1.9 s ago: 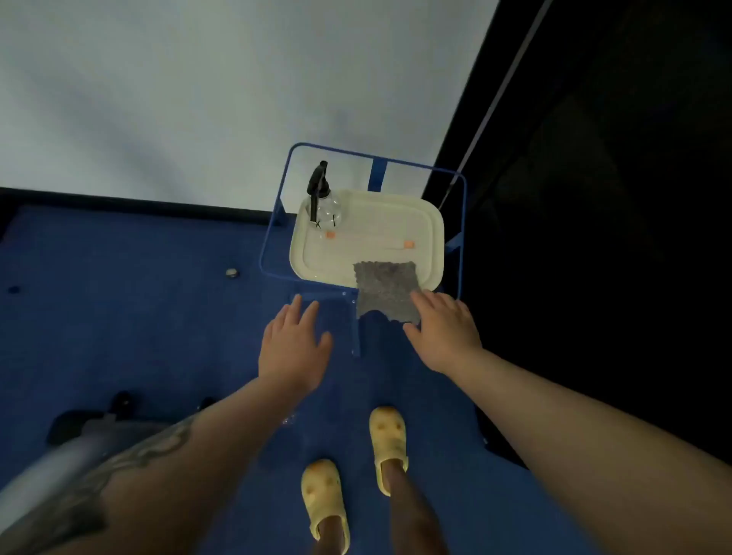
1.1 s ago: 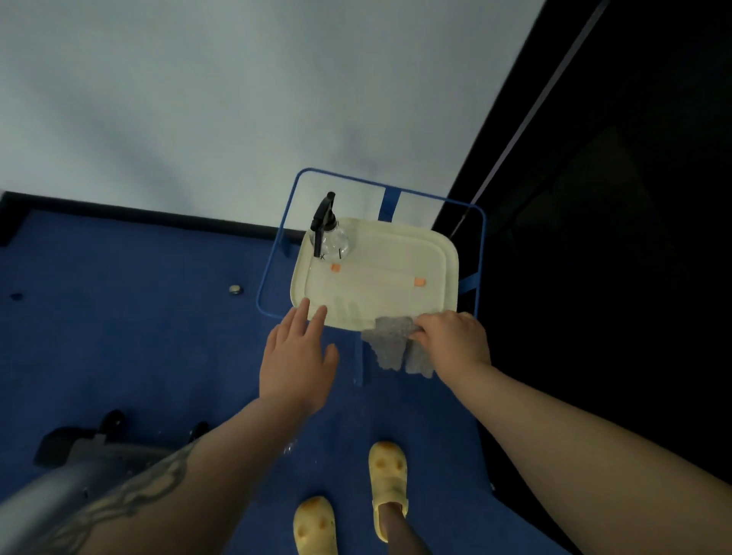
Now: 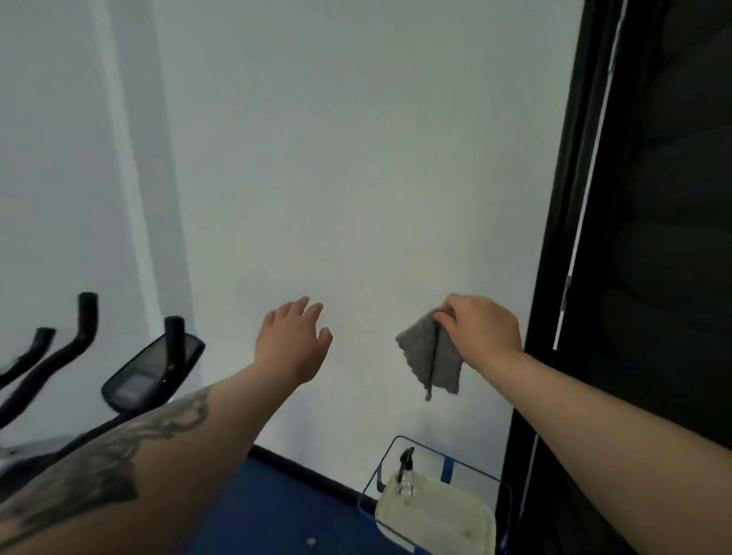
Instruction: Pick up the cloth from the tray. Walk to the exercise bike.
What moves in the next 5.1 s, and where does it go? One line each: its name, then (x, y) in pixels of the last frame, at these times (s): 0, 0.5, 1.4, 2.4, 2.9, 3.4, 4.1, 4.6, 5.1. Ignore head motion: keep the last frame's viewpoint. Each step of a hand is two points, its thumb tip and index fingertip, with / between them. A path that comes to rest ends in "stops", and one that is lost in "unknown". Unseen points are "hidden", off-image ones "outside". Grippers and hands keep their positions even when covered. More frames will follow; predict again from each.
small gray cleaning cloth: (431, 352) (185, 489) hidden hidden hidden outside outside outside outside
left hand: (324, 324)/(319, 299) outside unknown
right hand: (442, 304)/(446, 316) (178, 415)/(200, 430) unknown

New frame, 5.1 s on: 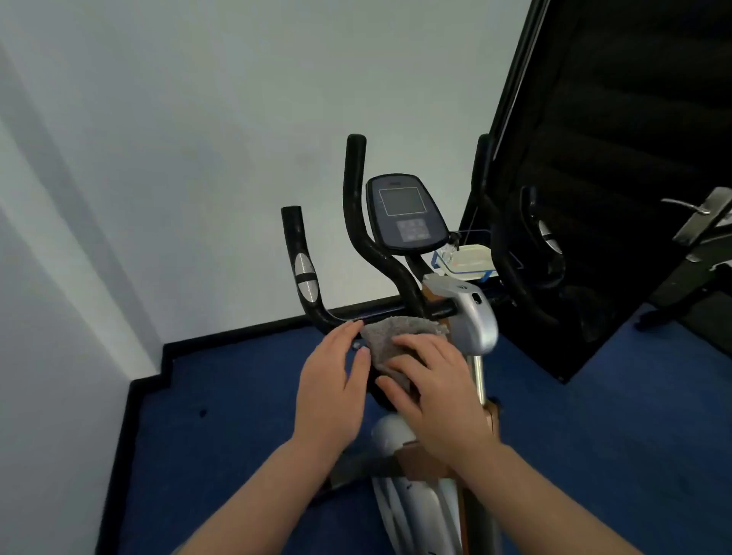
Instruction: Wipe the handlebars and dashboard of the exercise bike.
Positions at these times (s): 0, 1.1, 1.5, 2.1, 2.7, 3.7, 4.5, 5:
small gray cleaning cloth: (398, 346) (408, 354) (405, 357) (393, 343) (409, 346) (444, 373) (413, 286) (415, 289)
left hand: (363, 348)/(363, 319) (370, 363)/(369, 330) (371, 364)/(367, 332) (362, 364)/(368, 334) (375, 348)/(386, 323) (376, 352)/(386, 325) (394, 308)/(394, 300) (391, 309)/(392, 300)
right hand: (384, 378)/(389, 370) (412, 388)/(405, 373) (401, 392)/(399, 387) (383, 372)/(377, 358) (426, 391)/(406, 371) (434, 379)/(438, 352) (411, 288)/(410, 280) (415, 285)/(413, 275)

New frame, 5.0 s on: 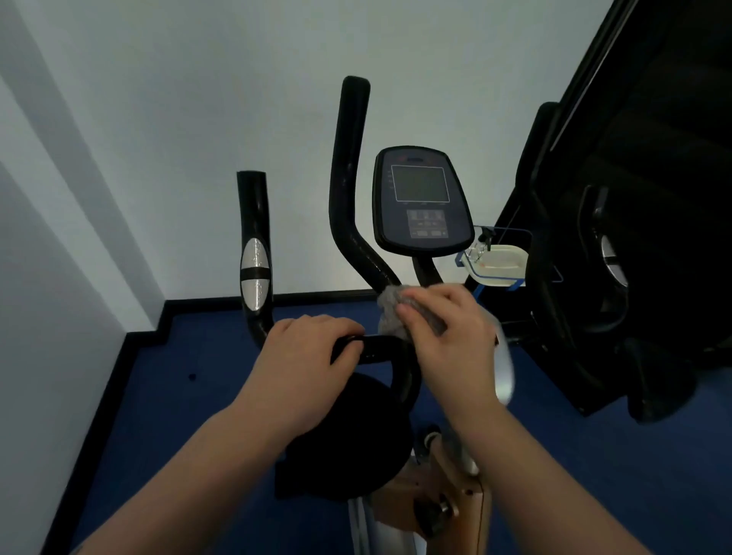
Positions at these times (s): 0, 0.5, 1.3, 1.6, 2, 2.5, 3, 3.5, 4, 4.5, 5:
small gray cleaning cloth: (401, 312) (383, 281) (387, 277) (335, 210) (341, 206) (344, 206) (369, 142) (369, 73) (366, 119) (359, 170) (339, 98)
left hand: (361, 336)/(369, 322) (358, 335)/(370, 321) (269, 209)/(262, 161) (278, 219)/(264, 168) (275, 225)/(263, 168) (275, 225)/(263, 168) (276, 232)/(265, 173) (275, 225)/(266, 173) (276, 224)/(267, 172) (276, 221)/(266, 172) (276, 215)/(266, 170)
right hand: (403, 308)/(402, 292) (386, 274)/(384, 262) (386, 295)/(383, 276) (331, 203)/(332, 194) (339, 198)/(340, 188) (342, 208)/(342, 198) (364, 128)/(361, 112) (370, 60)/(365, 35) (378, 100)/(369, 84) (362, 151)/(351, 150) (363, 123)/(336, 108)

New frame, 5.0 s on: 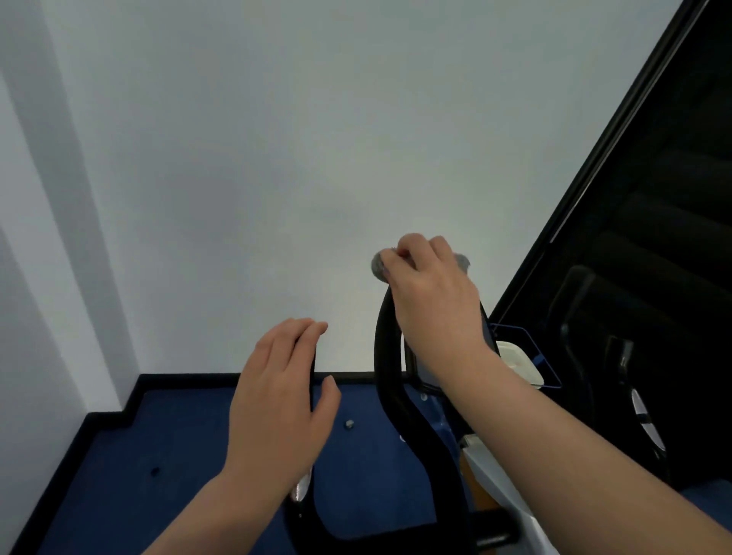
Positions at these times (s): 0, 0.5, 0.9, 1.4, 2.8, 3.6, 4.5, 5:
small gray cleaning cloth: (400, 264) (396, 253) (389, 275) (385, 257) (377, 317) (459, 491) outside (505, 514)
left hand: (326, 377)/(320, 327) (324, 379)/(320, 327) (324, 382)/(319, 327) (323, 380)/(320, 328) (321, 380)/(319, 329) (416, 538)/(412, 466) (418, 550)/(411, 501) (412, 548)/(409, 526)
right hand: (422, 288)/(398, 274) (403, 283)/(393, 270) (383, 275)/(386, 250) (383, 257)/(379, 249) (365, 327)/(367, 323) (444, 503)/(436, 480) outside (498, 497)/(499, 498)

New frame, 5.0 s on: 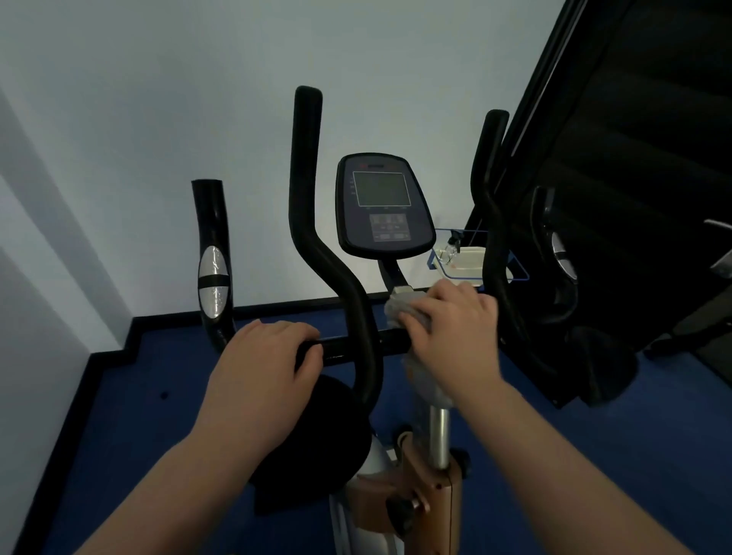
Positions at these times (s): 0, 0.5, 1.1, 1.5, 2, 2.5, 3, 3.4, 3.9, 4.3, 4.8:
small gray cleaning cloth: (412, 326) (393, 326) (400, 345) (399, 343) (394, 332) (383, 321) (315, 354) (253, 353) (242, 347) (219, 318) (206, 291)
left hand: (317, 344)/(321, 335) (314, 343)/(320, 338) (317, 345)/(321, 335) (315, 343)/(320, 329) (318, 342)/(323, 328) (315, 338)/(320, 321) (235, 323)/(247, 299) (227, 325)/(243, 306) (204, 321)/(232, 310) (203, 291)/(226, 292) (187, 239)/(213, 239)
right hand: (404, 312)/(408, 317) (395, 311)/(392, 313) (406, 329)/(399, 322) (403, 332)/(397, 321) (403, 308)/(395, 312) (388, 315)/(379, 309) (313, 348)/(298, 339) (257, 355)/(247, 331) (237, 349)/(238, 329) (226, 319)/(224, 324) (206, 292)/(217, 266)

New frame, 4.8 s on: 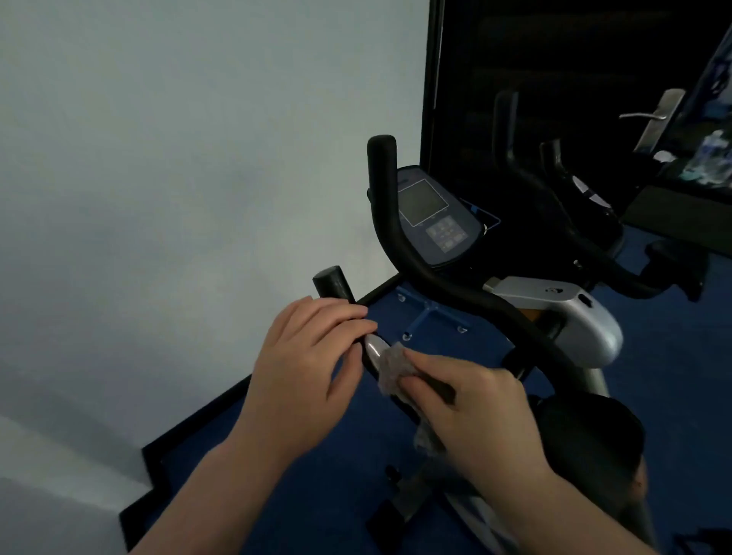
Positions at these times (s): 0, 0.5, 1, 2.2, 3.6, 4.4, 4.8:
small gray cleaning cloth: (403, 381) (387, 368) (392, 368) (341, 288) (387, 374) (460, 383) (464, 423)
left hand: (355, 341)/(369, 327) (333, 324)/(355, 308) (322, 305)/(339, 275) (297, 296)/(321, 277) (360, 336)/(384, 315) (390, 370)/(410, 366) (410, 373)/(422, 373)
right hand: (404, 382)/(395, 351) (390, 380)/(388, 344) (391, 381)/(389, 348) (341, 256)/(319, 259) (394, 390)/(402, 355) (454, 392)/(472, 366) (461, 424)/(457, 401)

